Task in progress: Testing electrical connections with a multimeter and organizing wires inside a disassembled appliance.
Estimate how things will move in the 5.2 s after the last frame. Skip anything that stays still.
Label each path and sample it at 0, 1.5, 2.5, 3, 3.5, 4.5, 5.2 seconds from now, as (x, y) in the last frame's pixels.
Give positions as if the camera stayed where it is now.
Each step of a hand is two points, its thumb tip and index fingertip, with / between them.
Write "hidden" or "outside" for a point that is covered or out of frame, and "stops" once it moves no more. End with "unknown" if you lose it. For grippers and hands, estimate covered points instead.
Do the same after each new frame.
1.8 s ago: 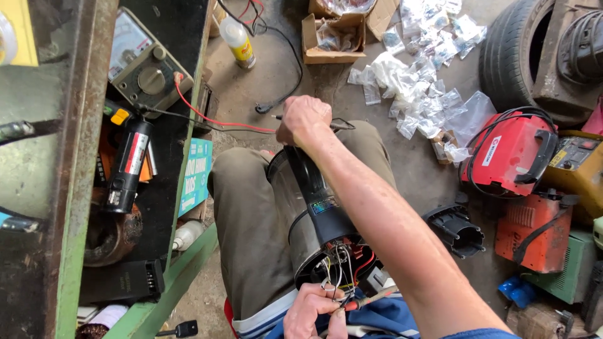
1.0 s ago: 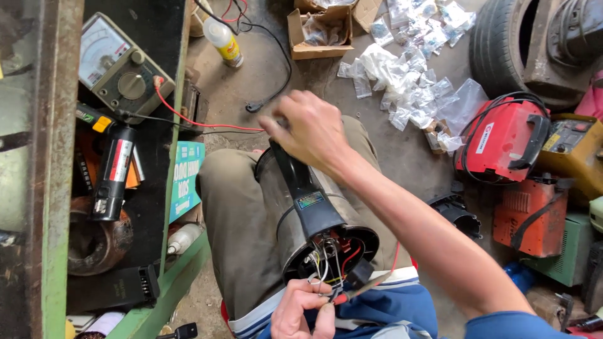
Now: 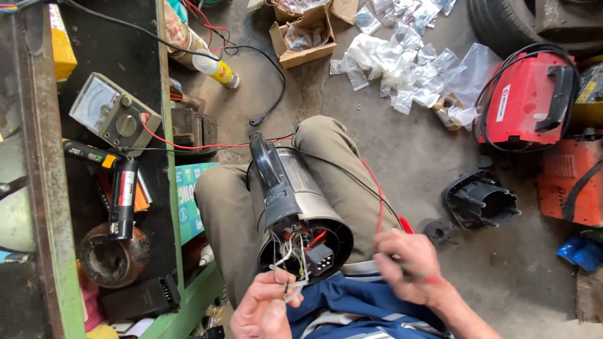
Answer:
red multimeter probe: (407, 271) (330, 274) (301, 273) (304, 270) (321, 257) (338, 253) (326, 261)
black multimeter probe: (400, 262) (320, 279) (288, 278) (295, 277) hidden hidden hidden
left hand: (281, 300)/(288, 294) (291, 283)/(300, 267) (274, 277)/(273, 274) (272, 271)/(274, 267) (266, 274)/(270, 268) (333, 293)/(332, 286) (327, 284)/(321, 293)
right hand: (378, 253)/(379, 258) (315, 281)/(305, 268) (295, 283)/(286, 267) (303, 278)/(302, 278) (312, 271)/(311, 262) (324, 272)/(328, 279) (316, 275)/(323, 279)

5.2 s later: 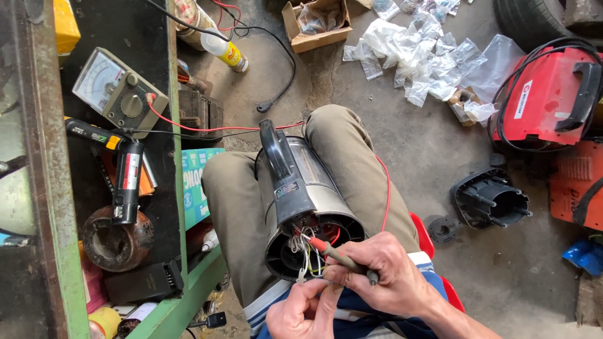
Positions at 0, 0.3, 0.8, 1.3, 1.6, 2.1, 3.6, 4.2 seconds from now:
steel kettle-like appliance with black handle: (303, 201) (305, 200) (304, 199) (305, 199) (304, 199) (304, 197) (304, 206) (299, 182)
red multimeter probe: (339, 257) (343, 253) (343, 240) (338, 245) (333, 245) (348, 225) (422, 163) (499, 127)
black multimeter probe: hidden hidden hidden hidden hidden hidden (428, 197) (458, 178)
left hand: (338, 280)/(331, 288) (335, 273)/(329, 277) (329, 286)/(328, 278) (325, 280)/(326, 278) (337, 280)/(337, 282) (334, 280)/(328, 274) (277, 254)/(261, 224) (248, 177)/(251, 159)
right hand: (328, 271)/(335, 275) (328, 268)/(337, 278) (329, 261)/(341, 273) (324, 263)/(334, 276) (321, 265)/(335, 278) (329, 248)/(335, 261) (397, 187)/(394, 173) (488, 131)/(483, 127)

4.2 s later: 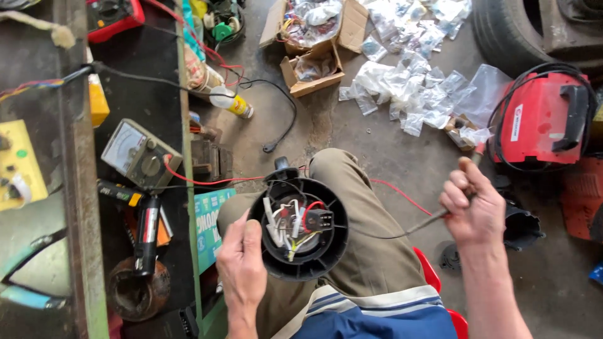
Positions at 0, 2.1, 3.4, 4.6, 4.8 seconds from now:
steel kettle-like appliance with black handle: (297, 224) (259, 221) (279, 234) (279, 224) (277, 222)
red multimeter probe: (474, 165) hidden (123, 140) stops
left hand: (251, 224)/(254, 206) (227, 274)/(233, 249) (277, 230)/(258, 206) (295, 255)/(295, 254) (294, 263)/(304, 262)
right hand: (469, 166)/(464, 162) (295, 150)/(289, 152) (306, 265)/(307, 232) (324, 276)/(313, 238) (345, 257)/(322, 236)

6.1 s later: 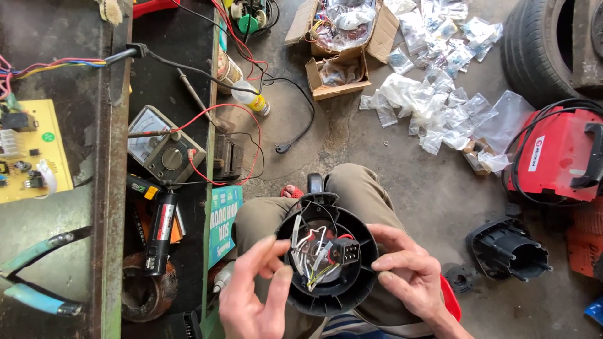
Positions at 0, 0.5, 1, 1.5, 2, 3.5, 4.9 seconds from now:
left hand: (284, 267)/(274, 238) (293, 259)/(294, 233) (292, 248)/(294, 238) (312, 258)/(304, 245) (307, 259)/(314, 245) (322, 265)/(319, 251) (306, 261)/(314, 244)
right hand: (382, 274)/(374, 267) (351, 253)/(354, 231) (319, 257)/(317, 243) (315, 245)/(315, 232) (356, 277)/(364, 229) (325, 251)/(315, 242) (316, 255)/(313, 247)

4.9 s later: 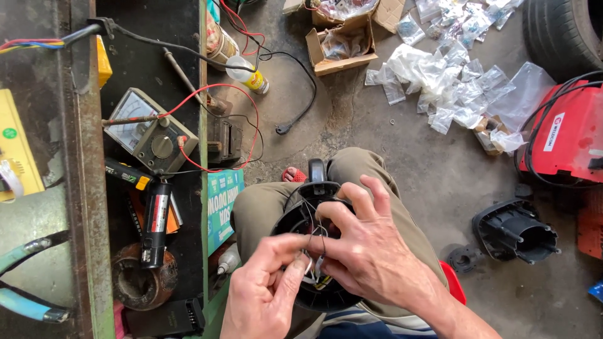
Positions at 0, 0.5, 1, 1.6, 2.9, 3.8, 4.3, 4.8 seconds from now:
left hand: (305, 260)/(313, 241) (320, 250)/(304, 235) (309, 262)/(315, 235) (303, 263)/(309, 239) (314, 266)/(312, 242) (303, 259)/(304, 248) (307, 274)/(308, 249) (312, 265)/(306, 245)
right hand: (316, 252)/(312, 244) (319, 247)/(321, 241) (319, 253)/(321, 249) (346, 262)/(343, 230) (351, 275)/(353, 256) (329, 243)/(329, 220) stops

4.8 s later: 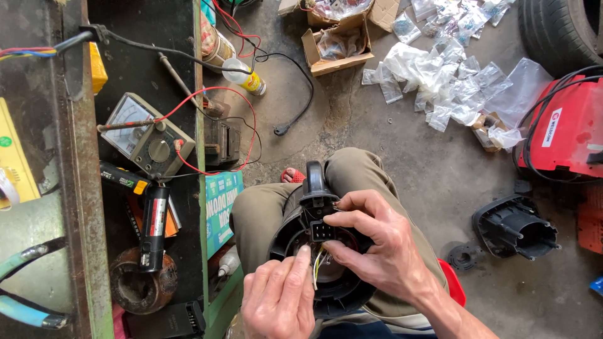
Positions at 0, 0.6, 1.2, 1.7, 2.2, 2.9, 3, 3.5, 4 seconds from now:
left hand: (310, 267)/(304, 247) (332, 273)/(304, 251) (302, 256)/(298, 246) (296, 274)/(273, 264) (324, 279)/(298, 249) (299, 249)/(309, 244) (297, 250)/(307, 244) (326, 270)/(309, 244) (320, 242)/(318, 236)
right hand: (327, 240)/(327, 219) (325, 239)/(328, 219) (329, 235)/(330, 217) (326, 236)/(328, 217) (327, 238)/(330, 217) (350, 264)/(349, 219) (372, 260)/(366, 222) (362, 236)/(365, 221) (369, 244)/(367, 225)

